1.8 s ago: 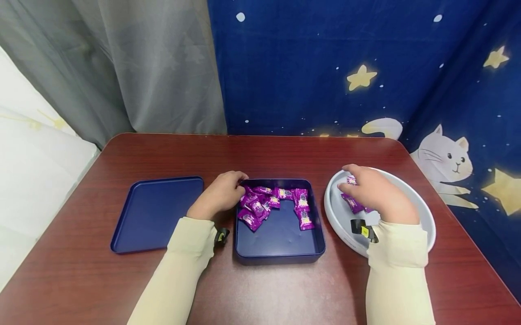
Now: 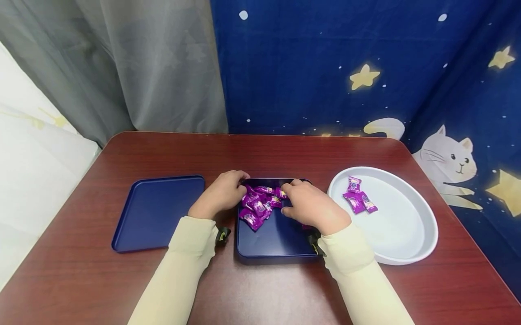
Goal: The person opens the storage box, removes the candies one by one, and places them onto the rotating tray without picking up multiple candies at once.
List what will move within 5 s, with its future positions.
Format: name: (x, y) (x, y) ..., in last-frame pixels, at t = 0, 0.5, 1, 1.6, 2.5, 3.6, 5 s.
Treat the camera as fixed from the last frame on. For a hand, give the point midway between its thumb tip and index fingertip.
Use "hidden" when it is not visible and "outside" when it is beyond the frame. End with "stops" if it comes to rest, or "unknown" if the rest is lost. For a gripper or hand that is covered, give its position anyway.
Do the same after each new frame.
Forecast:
purple wrapped candy: hidden hidden hidden hidden (283, 213) (285, 209) (312, 197)
right hand: (278, 200) (281, 199) (277, 203) (278, 217) (280, 219) (281, 211) (307, 200)

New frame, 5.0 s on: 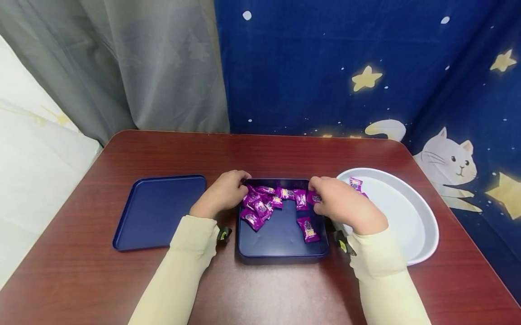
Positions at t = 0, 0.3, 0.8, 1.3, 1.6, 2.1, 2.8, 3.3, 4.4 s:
purple wrapped candy: (314, 198) (326, 194) (344, 190) (356, 191) (357, 193) (358, 194) (361, 197) stops
right hand: (309, 201) (323, 199) (339, 196) (353, 198) (354, 200) (352, 200) (351, 191) (337, 187) (302, 194)

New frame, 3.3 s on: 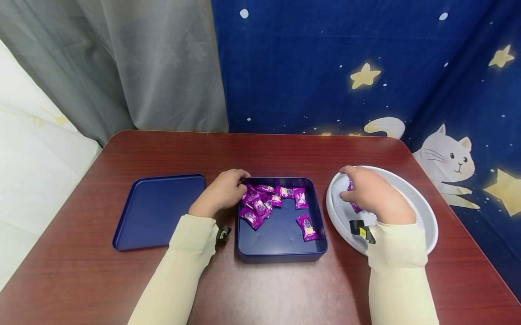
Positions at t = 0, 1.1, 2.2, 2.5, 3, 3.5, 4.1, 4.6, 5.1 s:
purple wrapped candy: (307, 227) (307, 227) (307, 227) (302, 224) (294, 218) (286, 213) (284, 212) (284, 208) (289, 203)
right hand: (336, 185) (301, 193) (282, 205) (287, 213) (281, 214) (285, 217) (282, 213) (280, 209) (283, 204)

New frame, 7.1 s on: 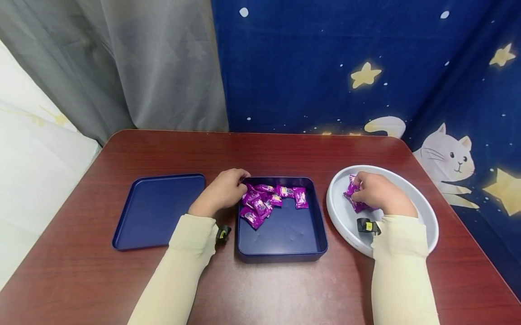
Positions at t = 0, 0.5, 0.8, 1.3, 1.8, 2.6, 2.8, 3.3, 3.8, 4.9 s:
purple wrapped candy: (355, 188) (378, 209) (378, 209) (378, 204) stops
right hand: (350, 196) (356, 197) (355, 196) (353, 191) (343, 183) (315, 182) (303, 186) (283, 196) (281, 202) (276, 207)

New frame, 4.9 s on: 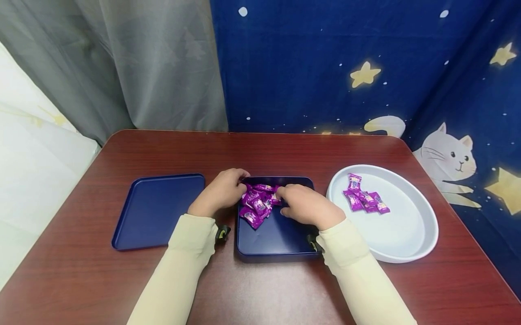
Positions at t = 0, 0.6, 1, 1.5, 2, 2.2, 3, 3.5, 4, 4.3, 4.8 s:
purple wrapped candy: hidden (289, 207) (285, 211) (286, 211) (286, 209) (285, 207) (295, 199) (313, 191) (333, 186) (348, 185) (359, 188)
right hand: (276, 207) (282, 204) (279, 211) (281, 211) (281, 207) (280, 207) (290, 200) (309, 193) (329, 189) (341, 190) (354, 190)

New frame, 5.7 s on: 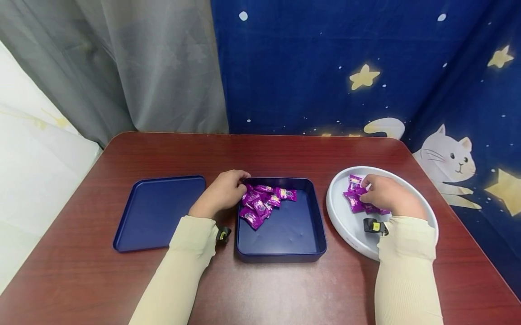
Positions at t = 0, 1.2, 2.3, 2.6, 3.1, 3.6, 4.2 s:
purple wrapped candy: (363, 192) (376, 221) stops
right hand: (358, 195) (351, 186) (311, 184) (299, 188) (283, 194) (275, 199) (278, 202)

